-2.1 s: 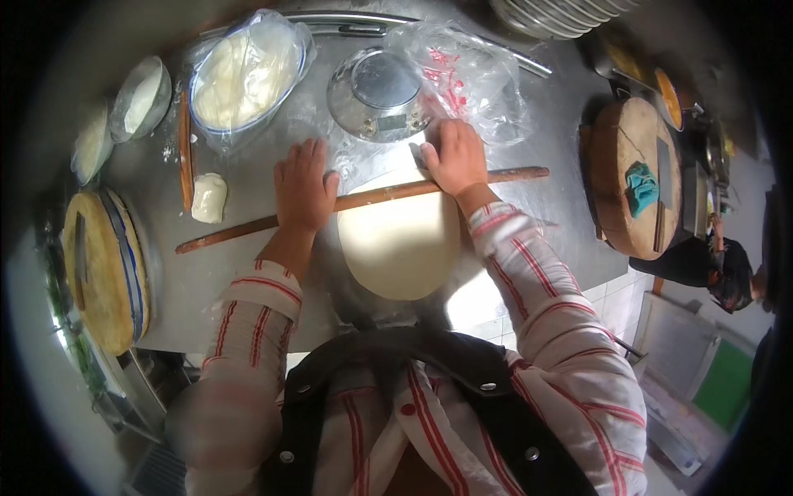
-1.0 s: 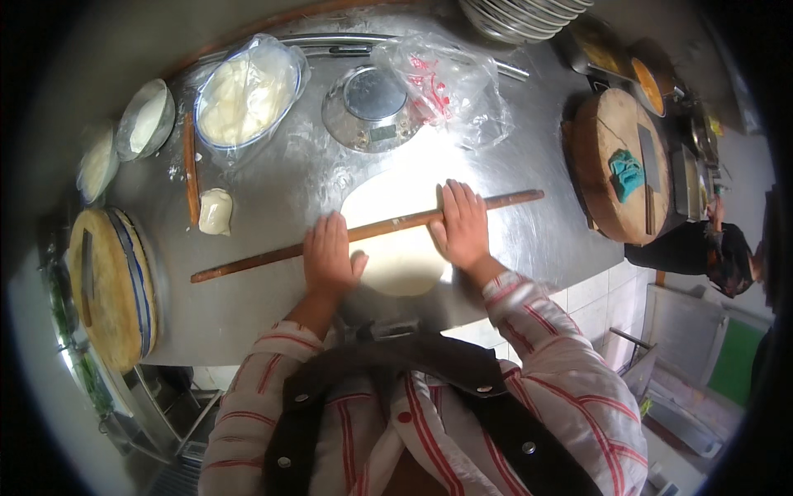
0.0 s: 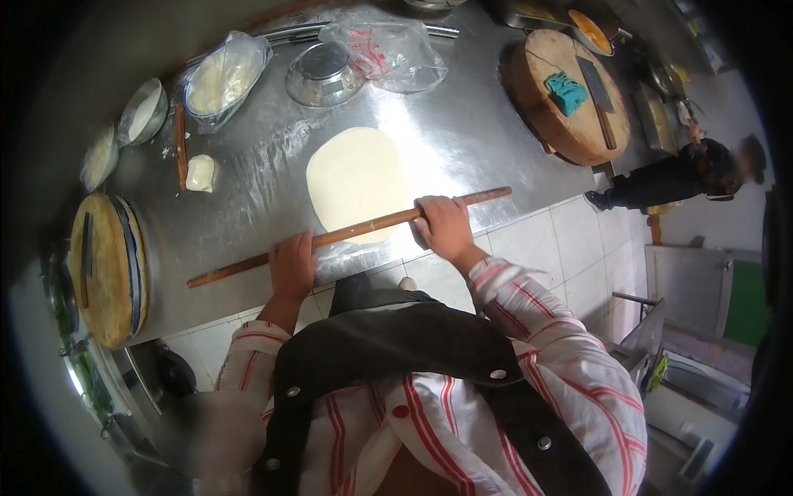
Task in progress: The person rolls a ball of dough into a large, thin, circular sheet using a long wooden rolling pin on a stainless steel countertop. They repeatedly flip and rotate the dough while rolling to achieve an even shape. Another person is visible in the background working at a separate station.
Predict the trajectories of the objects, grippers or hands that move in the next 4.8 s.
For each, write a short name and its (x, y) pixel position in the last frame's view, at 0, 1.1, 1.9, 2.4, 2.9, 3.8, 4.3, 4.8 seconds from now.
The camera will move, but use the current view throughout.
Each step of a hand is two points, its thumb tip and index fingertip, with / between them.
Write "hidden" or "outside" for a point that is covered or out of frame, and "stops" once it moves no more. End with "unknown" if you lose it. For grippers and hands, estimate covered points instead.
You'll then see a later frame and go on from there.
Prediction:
long wooden rolling pin: (352, 232) (318, 272) (360, 202) (356, 173) (350, 150) (367, 176) (367, 187) (375, 193)
flat sheet of dough: (358, 185) (337, 196) (384, 199) (380, 187) (378, 172) (380, 170) (374, 165) (375, 165)
left hand: (314, 257)/(310, 234) (318, 280)/(321, 266) (326, 211)/(315, 178) (331, 176)/(325, 141) (336, 153)/(329, 113) (351, 211)/(347, 175) (331, 197)/(333, 177) (374, 204)/(375, 179)
right hand: (418, 226)/(420, 199) (316, 148)/(314, 143) (430, 161)/(442, 131) (397, 142)/(408, 112) (398, 114)/(408, 92) (438, 171)/(450, 148) (380, 198)/(385, 220) (392, 196)/(389, 175)

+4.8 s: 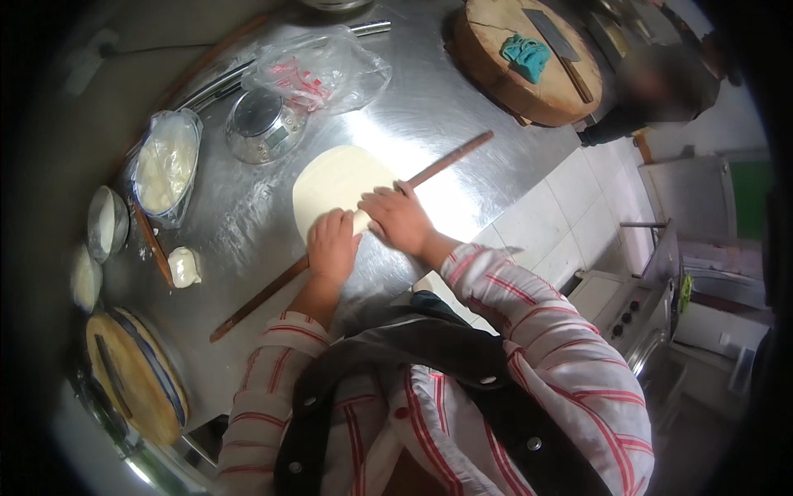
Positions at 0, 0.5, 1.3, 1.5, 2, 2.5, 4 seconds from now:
long wooden rolling pin: (354, 227) (360, 259) (306, 189) (340, 241) (325, 236) (285, 207) (323, 272)
flat sheet of dough: (344, 198) (350, 237) (308, 188) (338, 243) (332, 226) (291, 200) (297, 231)
left hand: (357, 237)/(350, 212) (364, 299)/(343, 268) (291, 194)/(284, 200) (319, 251)/(314, 260) (298, 238)/(275, 222) (261, 249)/(254, 250) (287, 310)/(275, 296)
right hand: (373, 224)/(362, 204) (358, 257)/(345, 225) (309, 162)/(319, 159) (339, 223)/(346, 213) (346, 198)/(340, 171) (325, 152)/(336, 152) (403, 220)/(394, 210)

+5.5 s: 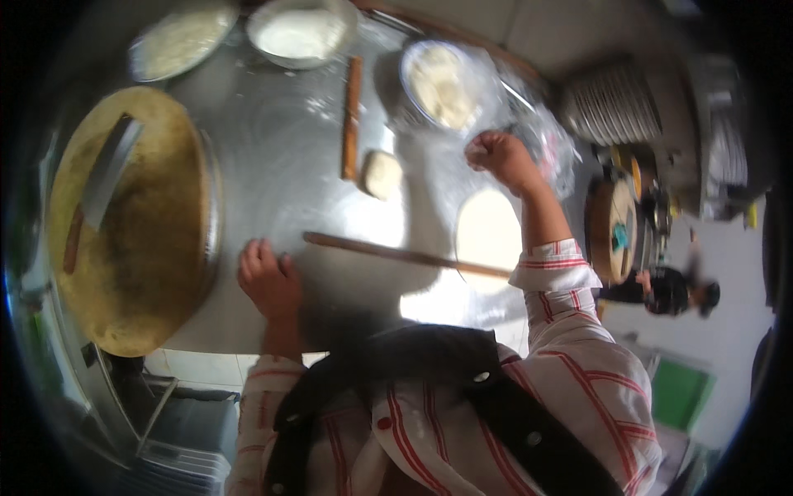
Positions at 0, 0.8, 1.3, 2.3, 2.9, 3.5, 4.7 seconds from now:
long wooden rolling pin: (446, 263) (491, 262) (509, 256) (506, 269) (509, 224) (507, 241) (512, 259)
flat sheet of dough: (488, 239) (488, 239) (495, 231) (487, 249) (479, 216) (468, 234) (474, 250)
left hand: (284, 258)/(266, 240) (404, 257)/(416, 243) (460, 255)/(484, 232) (464, 241)/(467, 211) (452, 221)/(457, 210) (439, 234)/(448, 204) (438, 230)/(435, 211)
right hand: (468, 156)/(467, 156) (481, 284)/(478, 286) (483, 232)/(474, 233) (489, 256)/(504, 230) (476, 225)/(481, 210) (462, 232)/(471, 209) (501, 226)/(507, 210)

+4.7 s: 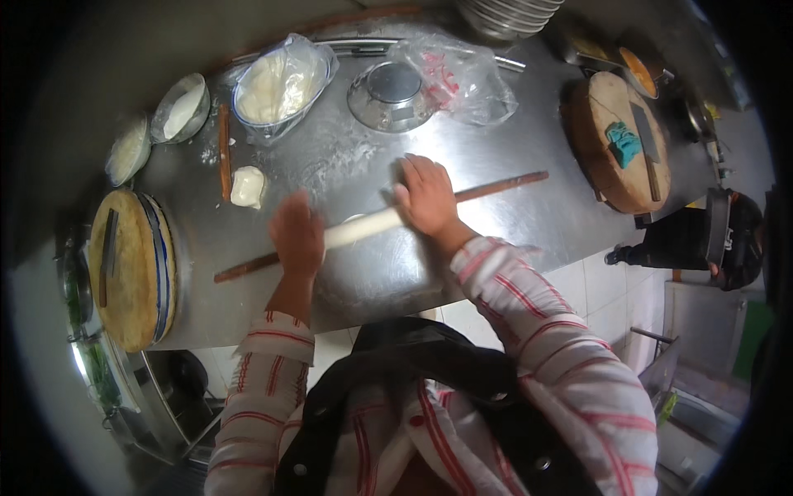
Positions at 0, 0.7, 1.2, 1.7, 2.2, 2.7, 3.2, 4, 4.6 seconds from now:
long wooden rolling pin: (382, 221) (385, 230) (370, 197) (376, 187) (370, 163) (415, 254) (414, 248) (403, 243) (425, 292)
flat sheet of dough: (369, 224) (368, 238) (356, 201) (363, 192) (361, 168) (387, 221) (386, 221) (382, 209) (389, 256)
left hand: (318, 216)/(304, 199) (304, 265)/(296, 271) (290, 236)/(282, 241) (293, 221)/(285, 225) (290, 203)/(285, 205) (336, 302)/(334, 288) (334, 280)/(319, 268) (373, 254)/(380, 233) (393, 312)/(399, 291)
right hand: (396, 186)/(402, 164) (435, 199)/(438, 198) (427, 166)/(433, 165) (434, 155)/(443, 161) (432, 143)/(438, 135) (478, 226)/(475, 212) (476, 261)/(476, 255) (396, 258)/(393, 221) (420, 290)/(414, 278)

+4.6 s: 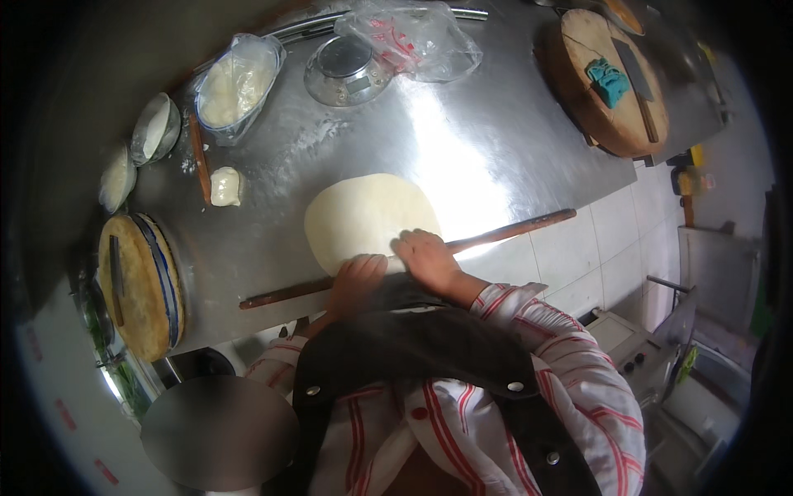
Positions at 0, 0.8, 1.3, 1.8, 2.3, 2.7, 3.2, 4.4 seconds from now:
long wooden rolling pin: (411, 259) (372, 157) (356, 142) (373, 194) (357, 162) (413, 232) (380, 145) (413, 183)
flat sheet of dough: (372, 227) (357, 170) (350, 151) (360, 201) (346, 171) (410, 236) (366, 156) (404, 187)
left hand: (382, 282)/(385, 261) (334, 157)/(321, 130) (313, 167)/(305, 171) (321, 201)/(306, 188) (289, 207)/(281, 205) (350, 253)/(338, 249) (291, 195)/(288, 200) (346, 237)/(340, 241)
right hand: (405, 258)/(398, 246) (340, 156)/(346, 130) (373, 125)/(380, 121) (373, 154)/(381, 142) (397, 136)/(399, 128) (466, 198)/(470, 190) (422, 101)/(429, 103) (461, 132)/(461, 127)

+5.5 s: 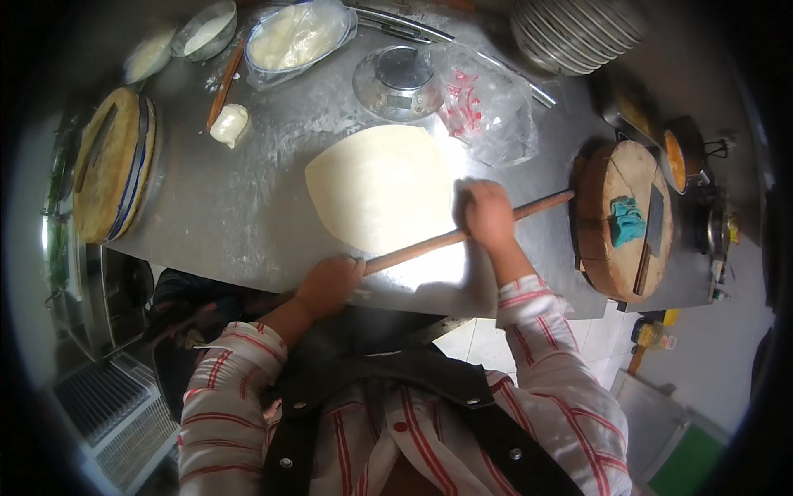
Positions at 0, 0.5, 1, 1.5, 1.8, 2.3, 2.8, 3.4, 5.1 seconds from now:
long wooden rolling pin: (415, 250) (413, 243) (413, 243) (401, 236) (399, 201) (397, 212) (394, 237) (398, 250) (415, 176)
flat sheet of dough: (389, 190) (377, 190) (386, 183) (384, 185) (387, 193) (395, 176) (377, 185) (374, 209) (397, 172)
left hand: (350, 283)/(354, 268) (356, 232)/(363, 203) (353, 204)/(348, 173) (348, 255)/(356, 241) (327, 231)/(305, 217) (360, 188)/(355, 189) (375, 243)/(376, 225) (366, 262)/(367, 238) (336, 155)/(331, 143)
right hand: (474, 200)/(465, 186) (354, 172)/(340, 150) (383, 146)/(383, 116) (444, 225)/(442, 199) (438, 232)/(438, 216) (389, 240)/(397, 201) (394, 247)/(390, 226) (379, 263)/(383, 221) (409, 174)/(426, 149)

